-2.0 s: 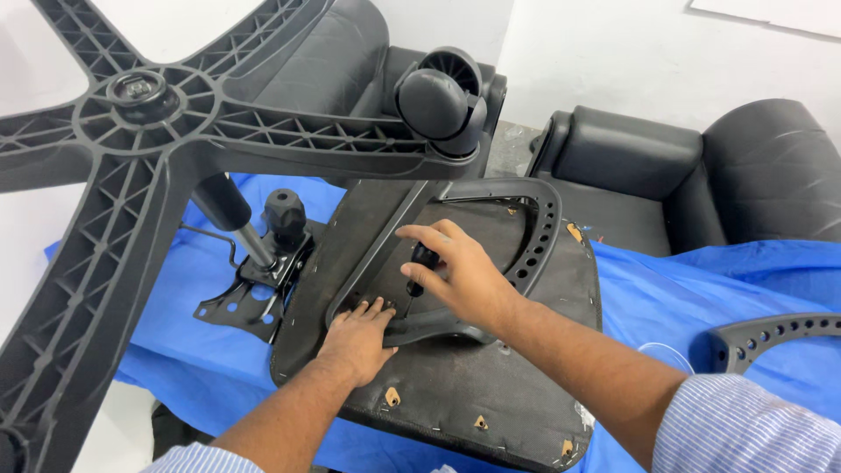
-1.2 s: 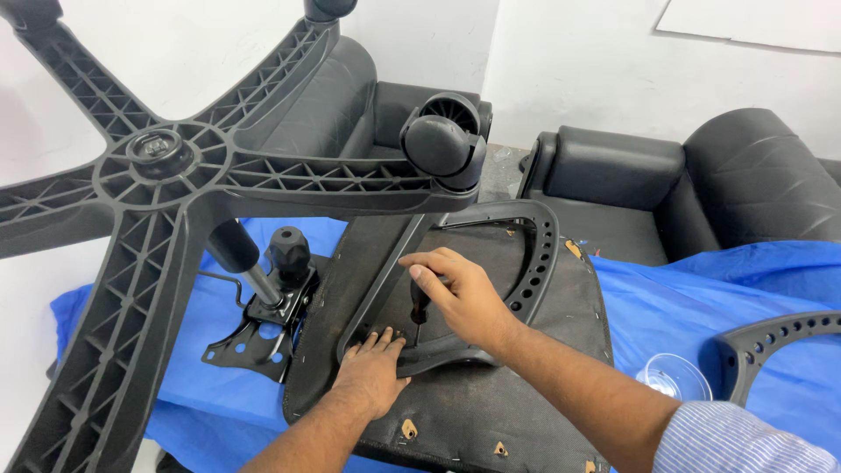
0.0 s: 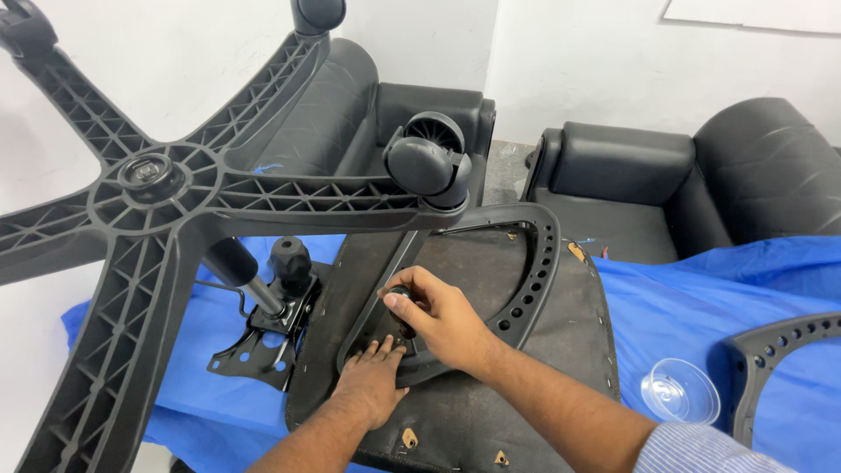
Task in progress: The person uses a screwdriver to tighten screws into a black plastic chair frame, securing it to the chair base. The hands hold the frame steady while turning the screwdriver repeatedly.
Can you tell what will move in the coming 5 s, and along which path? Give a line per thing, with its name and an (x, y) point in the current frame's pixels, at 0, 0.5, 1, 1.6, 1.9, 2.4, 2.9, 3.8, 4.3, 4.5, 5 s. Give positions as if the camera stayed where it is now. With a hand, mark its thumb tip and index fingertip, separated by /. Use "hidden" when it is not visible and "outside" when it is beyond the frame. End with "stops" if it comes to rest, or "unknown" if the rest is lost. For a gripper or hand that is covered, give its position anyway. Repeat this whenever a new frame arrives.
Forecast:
black-handled screwdriver: (402, 306) (388, 315) (395, 314) (407, 313) (411, 314) (414, 320) (416, 322) (422, 326) (424, 329) (422, 324) (416, 314)
right hand: (389, 298)/(385, 293) (382, 307)/(367, 307) (384, 300)/(379, 310) (397, 290)/(392, 302) (407, 290)/(403, 299) (407, 300)/(413, 303) (418, 292)/(403, 308) (430, 292)/(424, 294) (426, 294)/(421, 311) (417, 291)/(421, 293) (418, 285)/(399, 282)

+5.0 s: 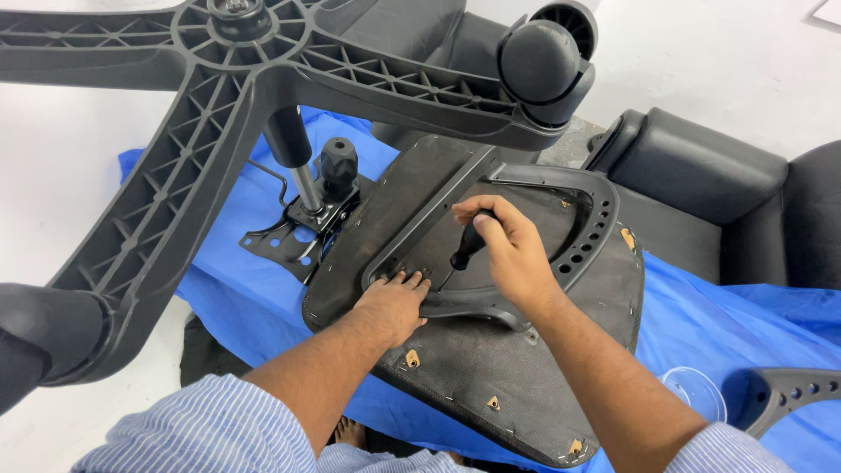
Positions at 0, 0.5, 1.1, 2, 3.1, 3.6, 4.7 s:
black-handled screwdriver: (468, 246) (465, 247) (457, 255) (470, 259) (499, 260) (505, 261) (502, 268)
left hand: (422, 323)/(425, 280) (424, 323)/(427, 280) (424, 323)/(428, 282) (422, 323)/(425, 283) (428, 329)/(453, 296) (465, 345)/(456, 300) (477, 345)/(454, 298)
right hand: (479, 217)/(460, 210) (484, 205)/(471, 208) (473, 219)/(460, 219) (462, 241)/(477, 225) (492, 249)/(499, 230) (495, 258)/(507, 229) (509, 241)/(505, 235)

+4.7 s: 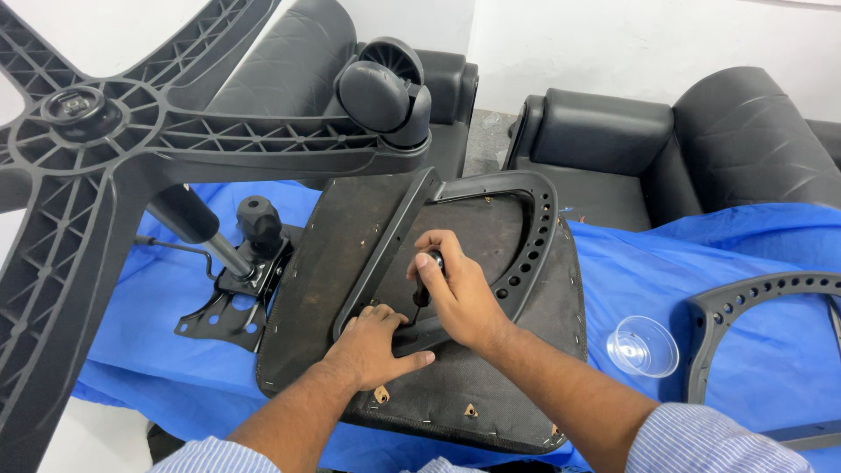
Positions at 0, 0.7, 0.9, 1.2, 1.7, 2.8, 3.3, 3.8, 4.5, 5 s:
right hand: (423, 257)/(421, 251) (416, 261)/(413, 266) (420, 262)/(411, 255) (417, 254)/(418, 259) (416, 253)/(409, 268) (416, 257)/(405, 263) (417, 255)/(416, 254) (412, 262)/(402, 264) (413, 261)/(405, 267) (414, 255)/(411, 259)

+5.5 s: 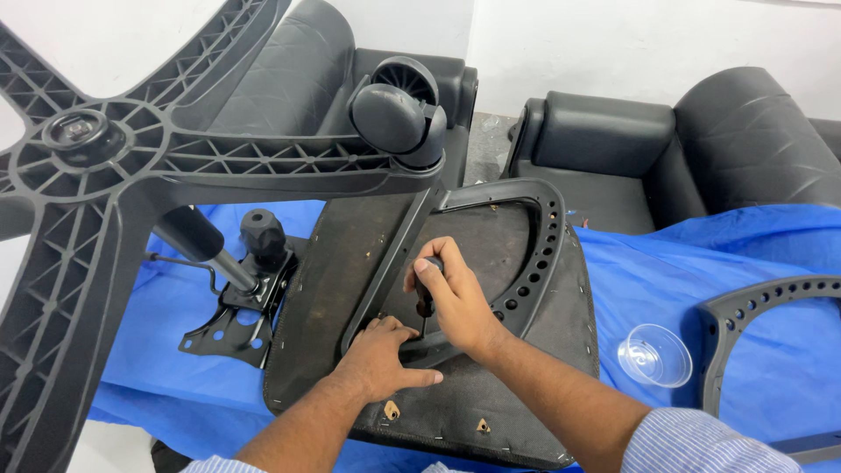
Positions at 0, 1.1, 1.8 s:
black-handled screwdriver: (426, 294) (408, 301) (421, 300)
right hand: (421, 261)/(419, 266) (398, 273)/(386, 287) (413, 270)/(399, 276)

